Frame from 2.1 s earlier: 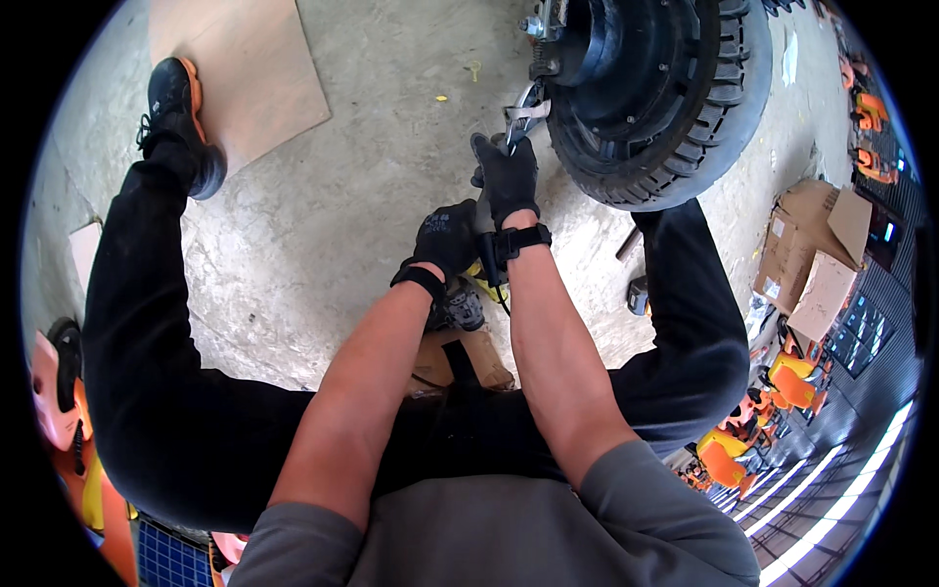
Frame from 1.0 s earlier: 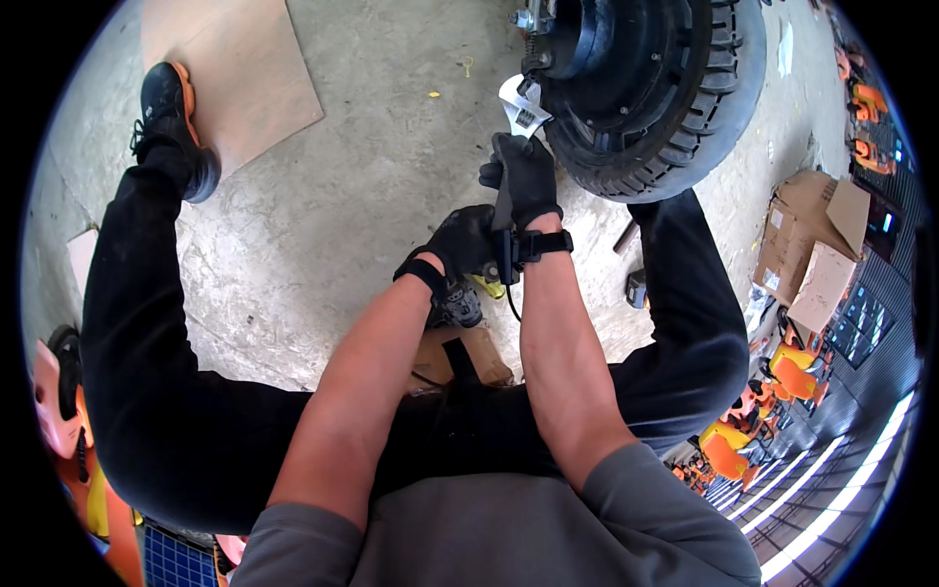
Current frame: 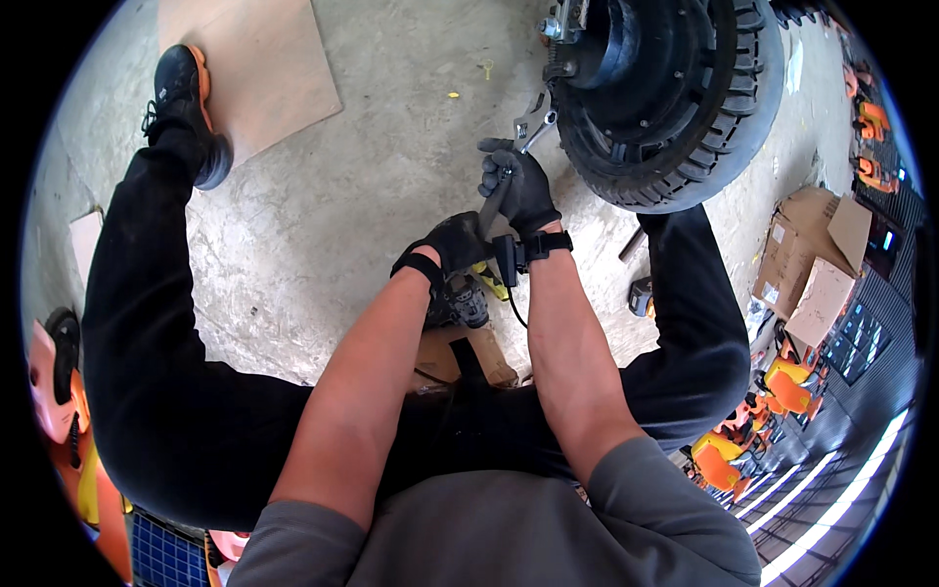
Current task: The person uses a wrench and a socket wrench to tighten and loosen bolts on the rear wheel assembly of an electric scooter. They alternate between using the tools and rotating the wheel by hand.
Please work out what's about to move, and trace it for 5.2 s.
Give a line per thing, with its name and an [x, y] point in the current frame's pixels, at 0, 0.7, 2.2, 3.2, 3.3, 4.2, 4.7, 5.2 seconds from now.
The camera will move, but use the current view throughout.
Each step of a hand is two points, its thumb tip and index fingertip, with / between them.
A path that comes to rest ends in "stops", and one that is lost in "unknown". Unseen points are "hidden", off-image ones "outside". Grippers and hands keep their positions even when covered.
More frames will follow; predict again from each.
adjustable wrench with dark handle: [503, 179] [494, 167] [514, 167] [521, 168] [523, 169] [542, 170] [510, 186] [496, 164]
left hand: [498, 246]/[482, 236] [480, 225]/[470, 221] [501, 229]/[487, 221] [508, 251]/[503, 240] [509, 251]/[505, 241] [549, 241]/[526, 228] [507, 252]/[493, 234] [490, 228]/[474, 211]
right hand: [500, 153]/[484, 146] [495, 139]/[480, 132] [496, 139]/[500, 141] [510, 139]/[501, 146] [510, 140]/[505, 148] [515, 158]/[537, 152] [508, 172]/[500, 157] [499, 145]/[484, 143]

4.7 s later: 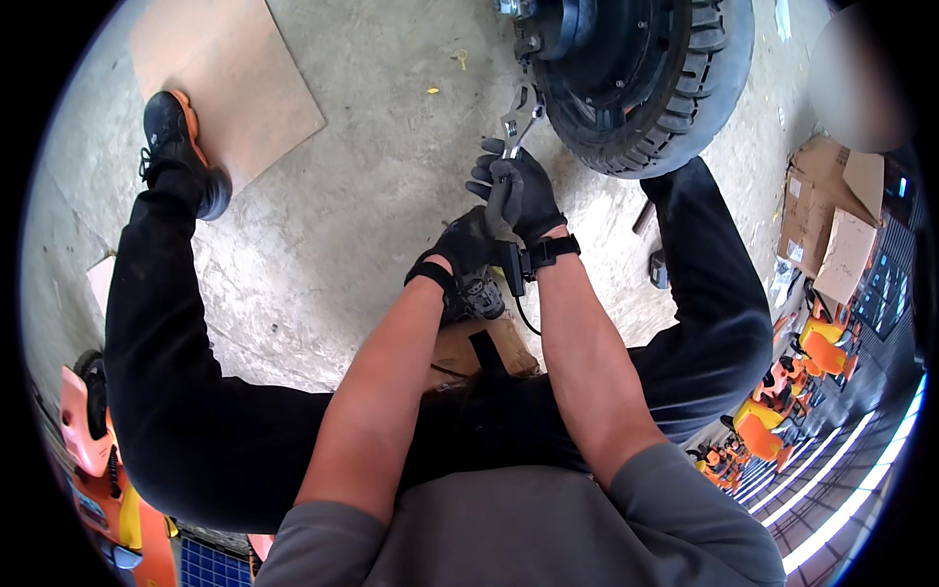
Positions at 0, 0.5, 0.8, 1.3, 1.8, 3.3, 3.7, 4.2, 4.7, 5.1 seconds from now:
adjustable wrench with dark handle: [506, 172] [486, 152] [478, 143] [486, 152] [468, 139] [487, 149] [488, 148] [492, 145] [501, 153] [510, 151]
left hand: [513, 239]/[498, 223] [492, 217]/[475, 203] [479, 201]/[460, 191] [471, 214]/[475, 208] [453, 192]/[450, 180] [480, 199]/[475, 196] [482, 194]/[476, 195] [484, 203]/[479, 197] [499, 206]/[491, 195] [508, 215]/[507, 210]
right hand: [500, 159]/[490, 145] [487, 133]/[473, 133] [482, 121]/[469, 120] [487, 121]/[471, 124] [478, 110]/[462, 115] [491, 119]/[478, 124] [492, 119]/[480, 124] [493, 118]/[480, 125] [480, 123]/[486, 129] [489, 130]/[490, 131]

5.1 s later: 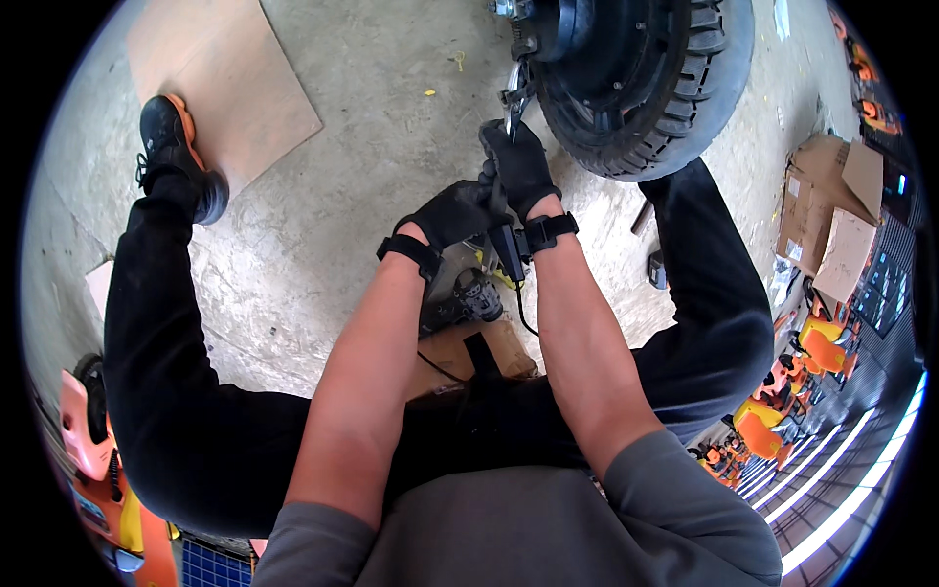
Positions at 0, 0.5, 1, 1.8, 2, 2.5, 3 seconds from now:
adjustable wrench with dark handle: [508, 153] [515, 157] [517, 165] [511, 260] stops
left hand: [506, 217]/[505, 212] [508, 216]/[512, 208] [518, 215]/[517, 209] [481, 137]/[463, 128] [514, 35]/[497, 17] [634, 24]/outside unknown
right hand: [486, 131]/[488, 133] [496, 135]/[478, 130] [497, 142]/[476, 137] [470, 123]/[470, 126] [731, 28]/[703, 34] [643, 13]/[691, 32] [662, 93]/[708, 84]

